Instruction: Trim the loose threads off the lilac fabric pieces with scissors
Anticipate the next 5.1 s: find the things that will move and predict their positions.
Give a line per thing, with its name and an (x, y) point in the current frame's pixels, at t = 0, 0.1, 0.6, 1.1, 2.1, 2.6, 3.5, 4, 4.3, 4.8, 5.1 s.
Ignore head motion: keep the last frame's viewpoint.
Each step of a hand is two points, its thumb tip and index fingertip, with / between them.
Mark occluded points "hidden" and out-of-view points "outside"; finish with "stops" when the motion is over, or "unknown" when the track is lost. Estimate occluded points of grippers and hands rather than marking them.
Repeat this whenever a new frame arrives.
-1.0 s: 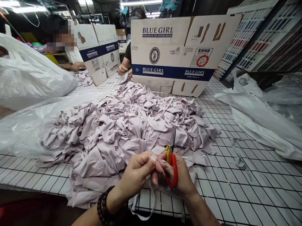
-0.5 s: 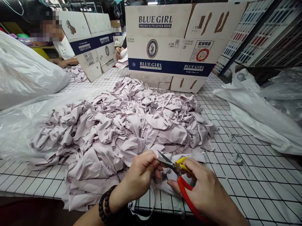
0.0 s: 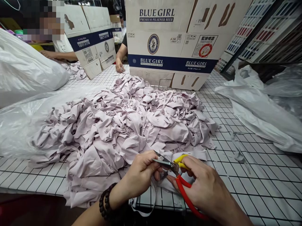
red and yellow handled scissors: (178, 171) (178, 172) (177, 173) (178, 174) (191, 168) (181, 172) hidden hidden (178, 145) (161, 155) (136, 152)
lilac fabric piece with straps: (162, 178) (162, 179) (163, 179) (163, 180) (166, 172) (158, 165) (111, 54) hidden hidden hidden hidden
lilac fabric piece with straps: hidden hidden hidden hidden hidden hidden hidden hidden (126, 110) (133, 133) (131, 126)
left hand: (162, 160)/(163, 173) (162, 160)/(163, 173) (163, 162)/(163, 174) (164, 162)/(165, 174) (157, 158)/(158, 163) (150, 169)/(150, 159) (100, 24)/(100, 40) (128, 92)/(126, 92) (135, 129)/(136, 132) (151, 175)/(155, 177) (140, 183)/(143, 176)

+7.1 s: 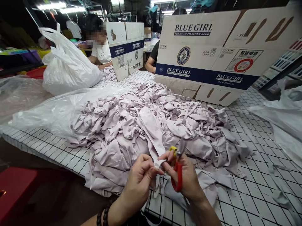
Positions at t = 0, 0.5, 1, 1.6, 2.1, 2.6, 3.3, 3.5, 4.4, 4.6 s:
red and yellow handled scissors: (178, 163) (191, 176) (181, 179) (180, 181) (194, 172) (193, 160) (250, 116) (176, 121) (189, 167) (192, 181)
lilac fabric piece with straps: (152, 133) (153, 132) (154, 132) (154, 132) (154, 133) (166, 145) (203, 155) (198, 173) (167, 163) (166, 160)
left hand: (158, 166)/(161, 174) (161, 159)/(165, 168) (164, 167)/(165, 179) (163, 168)/(166, 179) (165, 167)/(168, 179) (143, 138)/(151, 130) (187, 186)/(178, 202) (196, 182)/(200, 199) (172, 164)/(171, 175) (171, 164)/(171, 176)
right hand: (161, 163)/(171, 164) (174, 174)/(184, 174) (175, 183)/(184, 182) (174, 186)/(187, 189) (181, 172)/(186, 187) (175, 161)/(184, 162) (219, 126)/(224, 122) (173, 119)/(174, 120) (175, 168)/(179, 167) (183, 185)/(192, 185)

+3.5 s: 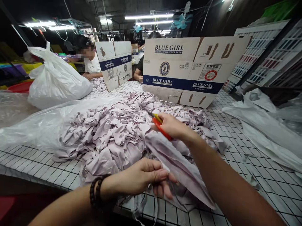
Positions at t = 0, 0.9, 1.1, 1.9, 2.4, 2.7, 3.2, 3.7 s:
red and yellow handled scissors: (159, 124) (175, 163) (178, 176) (175, 180) (176, 180) (175, 181) (175, 182) (175, 184)
lilac fabric piece with straps: (177, 164) (155, 163) (154, 160) stops
left hand: (173, 171)/(179, 186) (157, 161)/(159, 173) (158, 163)/(160, 174) (159, 166)/(158, 178) (160, 166)/(159, 180) (160, 166)/(159, 180) (159, 166)/(159, 180) (160, 167)/(161, 181)
right hand: (156, 123)/(158, 123) (162, 167)/(167, 166) (171, 181)/(179, 180) (168, 182)/(179, 185) (169, 183)/(180, 187) (169, 183)/(180, 188) (168, 182)/(182, 190) (168, 185)/(184, 190)

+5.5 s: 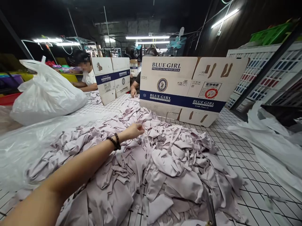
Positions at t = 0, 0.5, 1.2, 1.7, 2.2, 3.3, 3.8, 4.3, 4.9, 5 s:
red and yellow handled scissors: hidden hidden (187, 218) (195, 218) outside outside outside outside outside outside
left hand: (144, 133)/(143, 131) (152, 130)/(150, 127) outside outside outside outside outside outside outside outside

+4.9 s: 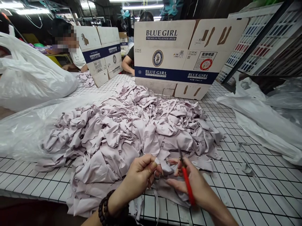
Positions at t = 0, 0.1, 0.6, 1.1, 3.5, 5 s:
red and yellow handled scissors: (184, 171) (172, 169) (185, 176) (180, 190) hidden (181, 185)
lilac fabric piece with straps: (165, 173) (162, 171) (163, 174) (164, 187) (141, 155) (142, 154)
left hand: (161, 161)/(159, 175) (158, 165)/(157, 179) (154, 175)/(159, 188) (162, 176)/(164, 189) (118, 148)/(127, 160) (169, 163)/(168, 174)
right hand: (168, 175)/(172, 164) (165, 173)/(169, 164) (173, 176)/(180, 177) (175, 189)/(185, 195) unknown

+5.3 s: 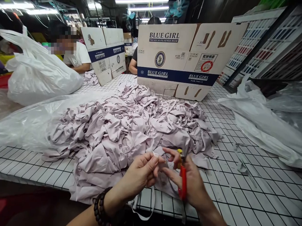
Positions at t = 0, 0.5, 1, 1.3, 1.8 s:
red and yellow handled scissors: (183, 168) (176, 161) (180, 170) (176, 171) (175, 173)
lilac fabric piece with straps: (142, 148) (150, 155) (145, 148) (143, 147) (142, 148)
left hand: (162, 155)/(164, 162) (160, 160)/(164, 169) (161, 157)/(161, 171) (159, 159)/(158, 173) (159, 160)/(159, 173)
right hand: (165, 165)/(169, 155) (159, 156)/(167, 160) (173, 176)/(181, 171) (169, 175)/(178, 172) (168, 174)/(179, 177)

